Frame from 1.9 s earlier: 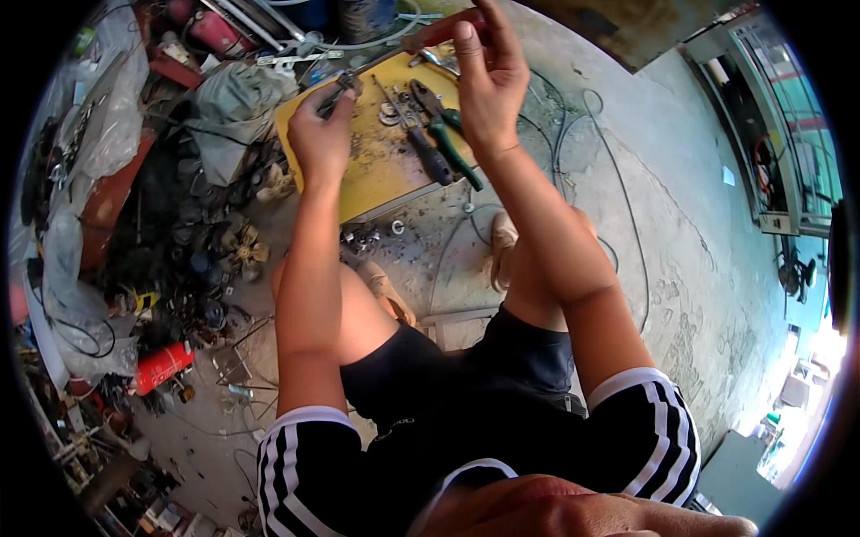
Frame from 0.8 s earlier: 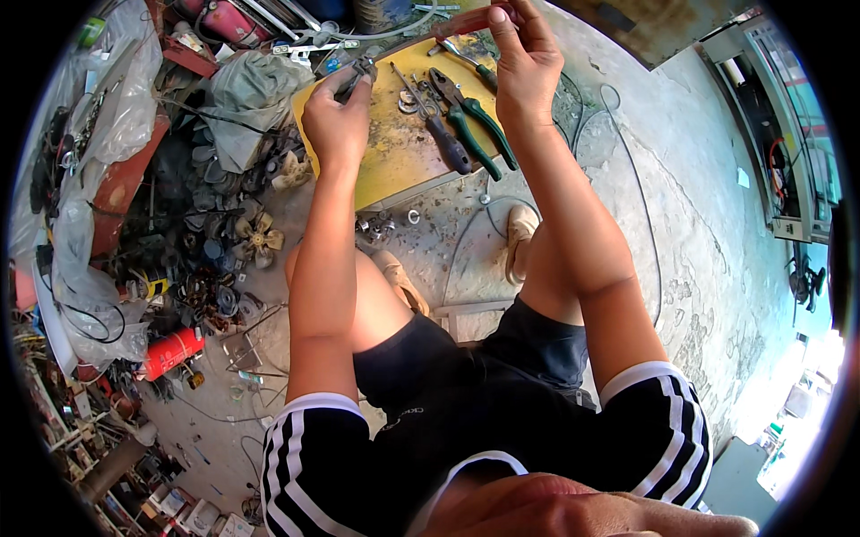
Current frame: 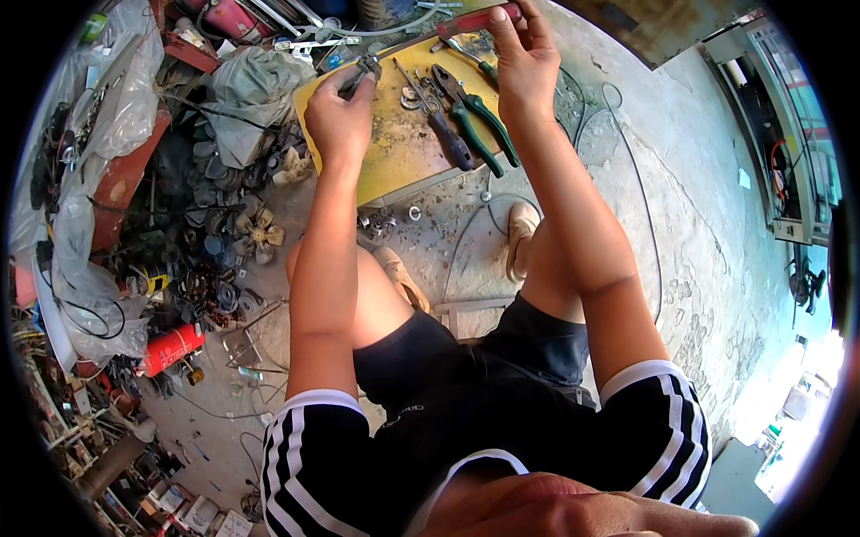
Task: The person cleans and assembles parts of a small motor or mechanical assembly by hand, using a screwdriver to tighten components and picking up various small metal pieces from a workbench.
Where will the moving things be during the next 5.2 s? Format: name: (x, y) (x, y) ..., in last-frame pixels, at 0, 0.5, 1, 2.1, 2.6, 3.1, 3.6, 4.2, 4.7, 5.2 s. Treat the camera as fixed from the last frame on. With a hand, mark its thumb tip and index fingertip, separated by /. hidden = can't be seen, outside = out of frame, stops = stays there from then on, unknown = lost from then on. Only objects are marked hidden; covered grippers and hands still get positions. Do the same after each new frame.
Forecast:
right hand: (495, 11)/outside (505, 6)/outside stops

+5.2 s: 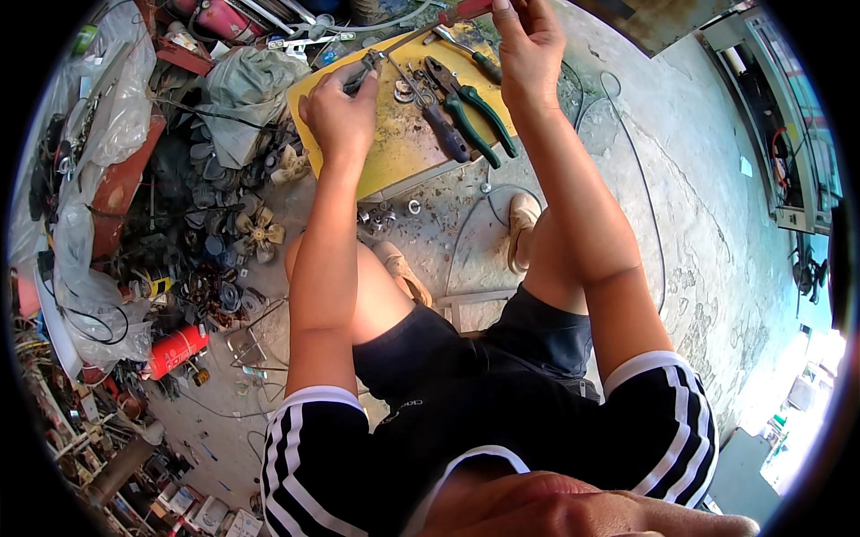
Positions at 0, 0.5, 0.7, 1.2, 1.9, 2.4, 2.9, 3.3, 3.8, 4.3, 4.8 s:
red-handled screwdriver: (454, 15) (451, 18) (458, 20) hidden hidden hidden hidden hidden hidden (520, 118) (538, 114)
grey round motor housing: (361, 71) (360, 72) (363, 70) (387, 71) (391, 72) (391, 67) (411, 60) (421, 61) (459, 42) (447, 58) (409, 54)
left hand: (372, 74)/(361, 70) (371, 75)/(359, 71) (375, 72)/(364, 69) (396, 75)/(385, 67) (398, 80)/(388, 67) (381, 66)/(377, 57) (394, 67)/(397, 49) (385, 67)/(398, 54) (378, 53)/(398, 67) (425, 62)/(430, 60) (421, 87)/(373, 32)
right hand: outside outside outside outside (414, 63)/(428, 62) (414, 62)/(423, 51) (400, 96)/(423, 24) (408, 99)/(435, 32) (434, 74)/(478, 26) (432, 66)/(459, 71) (460, 53)/(478, 31)

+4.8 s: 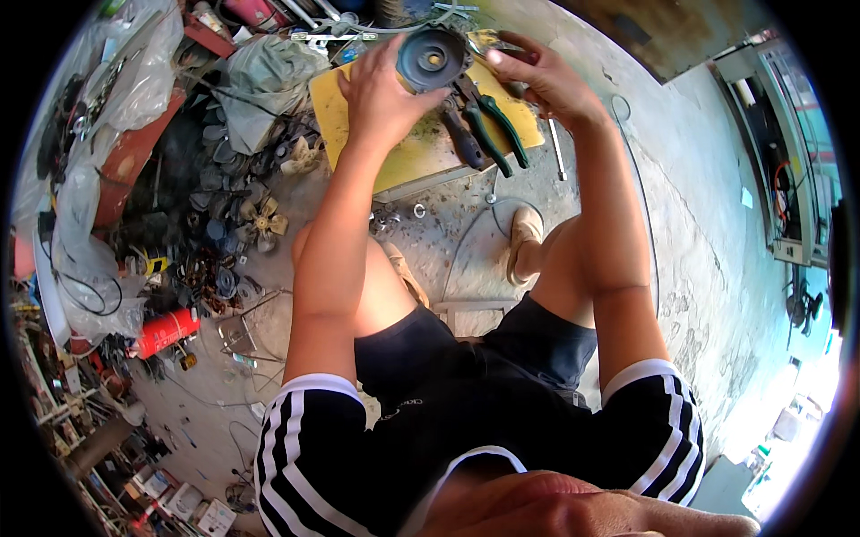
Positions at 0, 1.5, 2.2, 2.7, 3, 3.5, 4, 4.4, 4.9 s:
red-handled screwdriver: (552, 128) (582, 121) (566, 127) hidden hidden hidden (575, 28) (441, 66) (469, 50)
dark-handled screwdriver: (449, 121) (449, 121) (449, 121) (449, 121) (449, 121) (445, 114) (416, 97) (378, 116) (411, 112)
grey round motor housing: (431, 59) (329, 262) (332, 248) hidden hidden hidden hidden hidden hidden
small metal retainer ring: hidden hidden hidden hidden (360, 90) hidden hidden hidden (425, 82)
left hand: (442, 91)/(401, 33) (338, 261)/(315, 278) (374, 291)/(368, 291) (248, 214)/(231, 204) (382, 93)/(374, 81) (465, 117)/(452, 109) (438, 104)/(420, 91) (395, 116)/(382, 103) (434, 89)/(418, 73)
right hand: (487, 62)/(502, 43) (555, 67)/(558, 64) (536, 63)/(542, 63) (506, 88)/(517, 81) (487, 107)/(497, 96) (536, 36)/(559, 37) (577, 26)/(567, 16) (454, 73)/(441, 72) (483, 56)/(469, 52)

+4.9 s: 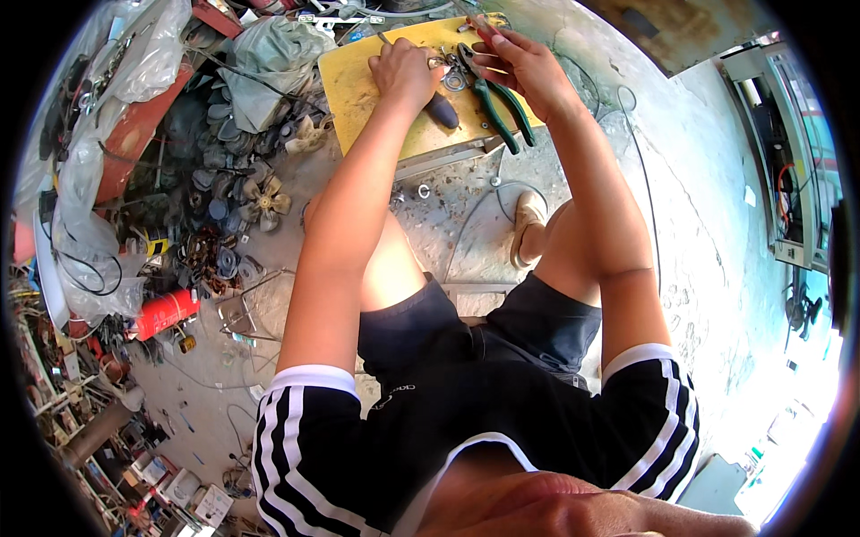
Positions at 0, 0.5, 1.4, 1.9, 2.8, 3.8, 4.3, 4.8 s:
red-handled screwdriver: (481, 30) (466, 57) (415, 105) stops
dark-handled screwdriver: (422, 89) (422, 82) (423, 82) (465, 15) (525, 30) (538, 35) (531, 40) (535, 42)
small metal retainer ring: (435, 62) (397, 48) (362, 47) (342, 58) (407, 78) (417, 82) (421, 86) (427, 91)
left hand: (444, 69)/(429, 53) (413, 49)/(403, 46) (357, 50)/(358, 49) (339, 63)/(335, 60) (402, 80)/(400, 79) (415, 85)/(414, 81) (420, 85)/(417, 83) (426, 83)/(424, 83)
right hand: (495, 36)/(481, 33) (461, 74)/(459, 69) (433, 108)/(460, 97) (491, 27)/(496, 27) (552, 7)/(544, 20) (553, 9)/(545, 24) (551, 13)/(547, 29) (542, 21)/(539, 36)

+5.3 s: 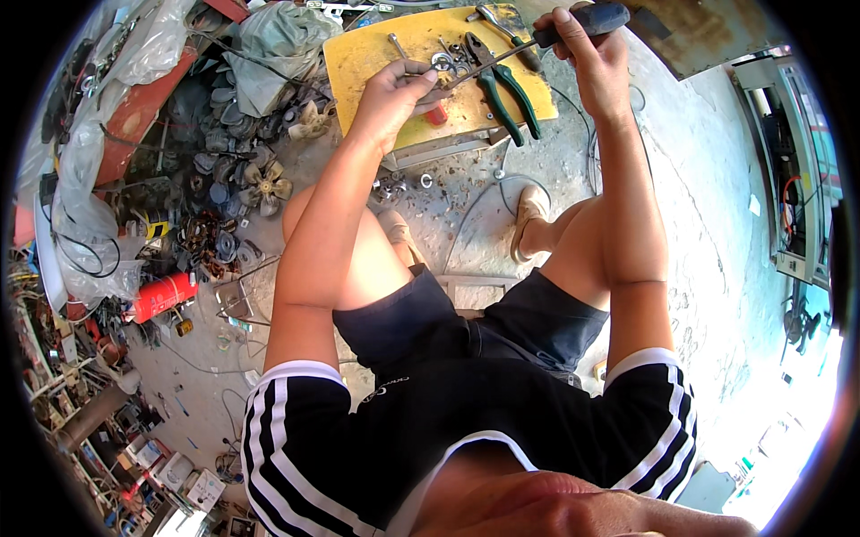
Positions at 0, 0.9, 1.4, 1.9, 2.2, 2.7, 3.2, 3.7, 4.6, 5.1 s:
dark-handled screwdriver: (544, 36) (549, 32) (538, 37) (553, 15) (520, 37) (485, 41) stops
small metal retainer ring: (437, 83) (434, 79) (439, 82) (472, 121) (427, 84) (482, 184) (487, 185) (481, 171) (451, 64) (429, 62)
left hand: (433, 74)/(431, 71) (430, 71)/(429, 69) (438, 78)/(436, 77) (474, 130)/(469, 124) (437, 90)/(445, 83) (477, 190)/(492, 188) (491, 207)/(496, 203) (506, 180)/(495, 190) (432, 45)/(460, 47) (408, 44)/(432, 43)
right hand: (563, 8)/(559, 22) (560, 8)/(557, 20) (554, 12)/(551, 24) (556, 19)/(567, 10) (528, 54)/(529, 34) (501, 105)/(492, 84) (495, 113)/(492, 103) (496, 112)/(495, 101) (504, 52)/(498, 50) (466, 31)/(460, 26)

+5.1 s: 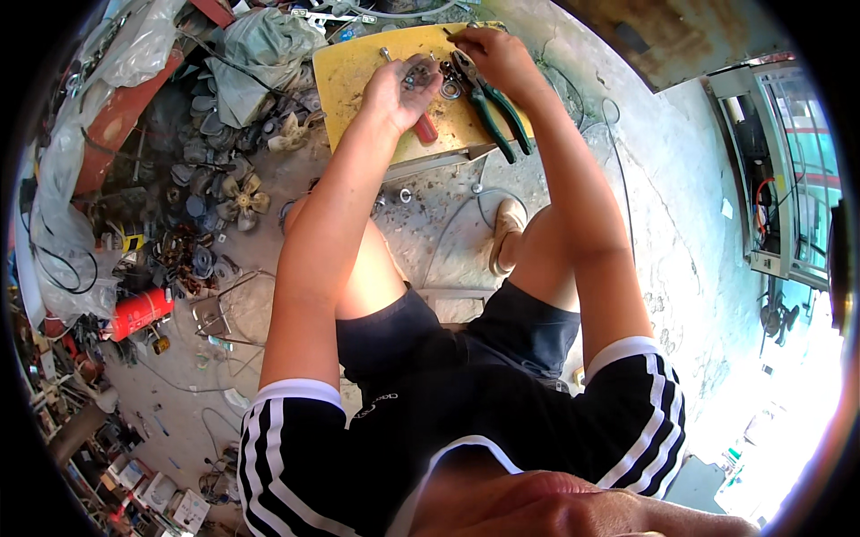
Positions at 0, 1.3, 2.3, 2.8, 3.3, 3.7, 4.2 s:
small metal retainer ring: (418, 77) (394, 74) (404, 78) (407, 78) (412, 77) (409, 76) (404, 76)
silver metal washer: (451, 90) (434, 76) (453, 86) (450, 69) (409, 74) (407, 72) (401, 72)
left hand: (398, 58)/(422, 58) (376, 56)/(392, 56) (389, 58)/(407, 57) (391, 59)/(414, 60) (396, 61)/(419, 59) (393, 60)/(417, 59) (388, 59)/(413, 57)
right hand: (458, 47)/(452, 42) (427, 85)/(432, 69) (459, 98)/(456, 76) (453, 72)/(465, 60) (453, 78)/(456, 65) (444, 81)/(455, 65) (445, 86)/(452, 74)

